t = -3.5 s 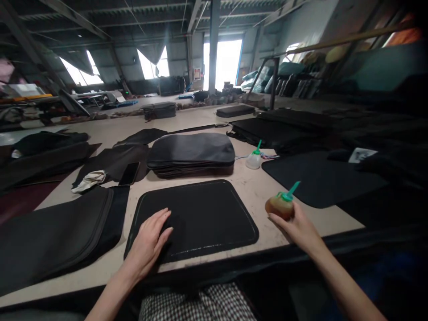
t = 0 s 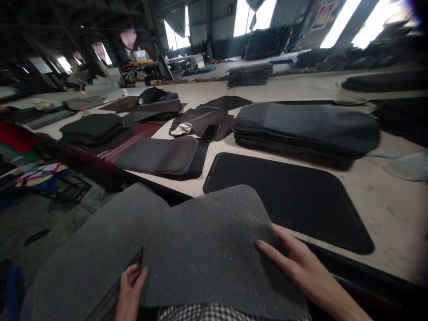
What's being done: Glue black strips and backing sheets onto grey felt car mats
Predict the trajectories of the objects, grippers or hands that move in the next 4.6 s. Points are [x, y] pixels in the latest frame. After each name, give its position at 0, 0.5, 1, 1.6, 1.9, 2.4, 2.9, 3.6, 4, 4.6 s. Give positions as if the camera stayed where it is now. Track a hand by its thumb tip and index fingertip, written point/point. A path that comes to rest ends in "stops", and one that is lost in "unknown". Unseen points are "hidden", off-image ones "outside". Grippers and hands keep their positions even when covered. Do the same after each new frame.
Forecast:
grey felt mat: [211, 254] [241, 240] [285, 192] [281, 185] [284, 187] [281, 187] [282, 188] [280, 189] [288, 192] [288, 192]
right hand: [260, 243]/[252, 225] [299, 256]/[293, 258] [405, 206]/[378, 201] [368, 207]/[379, 193] [371, 206]/[378, 193] [360, 210]/[371, 196] [353, 211]/[365, 198] [342, 219]/[327, 210] [342, 220]/[327, 210] [347, 212]/[340, 207]

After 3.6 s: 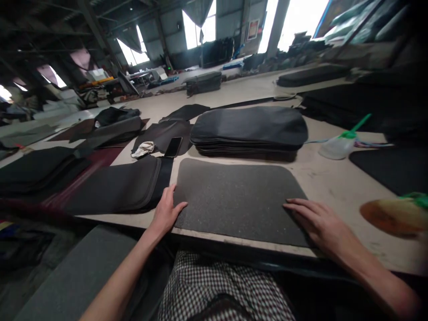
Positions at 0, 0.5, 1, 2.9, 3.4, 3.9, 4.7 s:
amber glue bottle with green nozzle: [398, 217] [398, 217] [398, 217] [261, 179] [229, 183] [198, 197] [199, 168]
left hand: [184, 201]/[178, 185] [231, 208]/[230, 183] [222, 198]/[223, 181] unknown
right hand: [295, 216]/[283, 208] [296, 215]/[283, 207] [295, 210]/[290, 206] [287, 171]/[269, 173] [227, 186]/[228, 174] [194, 203]/[196, 186] [189, 168]/[199, 162]

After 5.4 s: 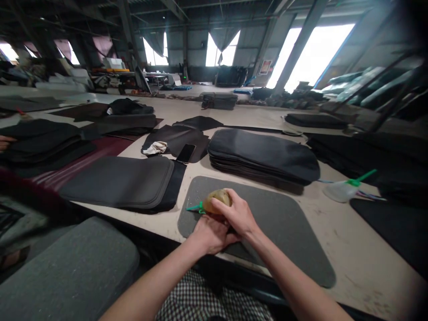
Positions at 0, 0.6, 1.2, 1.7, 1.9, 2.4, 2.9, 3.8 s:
amber glue bottle with green nozzle: [216, 202] [219, 188] [234, 179] [287, 189] [321, 200] [389, 223] [227, 234] [362, 283]
left hand: [242, 237]/[234, 213] [244, 239]/[238, 214] [245, 239]/[240, 212] [242, 237]/[240, 214] [240, 236]/[240, 214] [236, 224]/[237, 208] [190, 214]/[194, 201] [190, 220]/[196, 209]
right hand: [214, 200]/[219, 196] [214, 189]/[220, 182] [229, 180]/[235, 172] [280, 190]/[287, 184] [310, 198]/[319, 197] [375, 217]/[382, 216] [223, 236]/[228, 222] [354, 281]/[349, 261]

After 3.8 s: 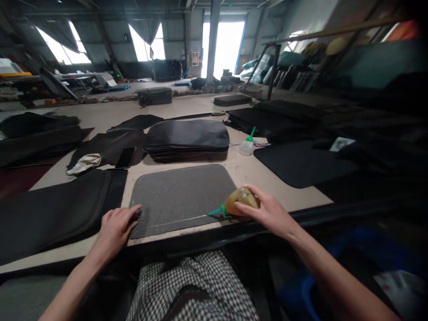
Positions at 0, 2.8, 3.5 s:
amber glue bottle with green nozzle: [241, 202] [261, 176] [261, 176]
black strip: hidden [108, 197] [111, 172]
left hand: [135, 220]/[140, 207] [107, 215]/[105, 207] [129, 209]/[129, 204]

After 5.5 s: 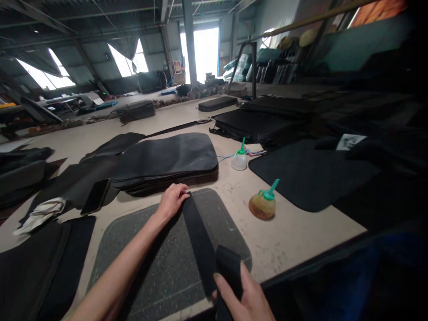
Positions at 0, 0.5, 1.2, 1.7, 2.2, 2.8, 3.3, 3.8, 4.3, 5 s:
black strip: [228, 276] [225, 280] [214, 273] [235, 311] outside [132, 292] [136, 265] [136, 262] [129, 269] [132, 265]
left hand: [187, 195]/[188, 190] [189, 196]/[190, 195] [194, 211]/[192, 203] [181, 197]/[183, 193] outside [123, 229]/[126, 220] [139, 212]/[140, 205] [139, 213]/[141, 214] [137, 225]/[139, 214] [138, 229]/[140, 219]
right hand: [216, 272]/[218, 261] [216, 273]/[217, 263] [215, 282]/[215, 277] [217, 289]/[213, 275] outside outside/[145, 309] [130, 306]/[137, 297] [128, 306]/[134, 297] [123, 318]/[125, 308] outside

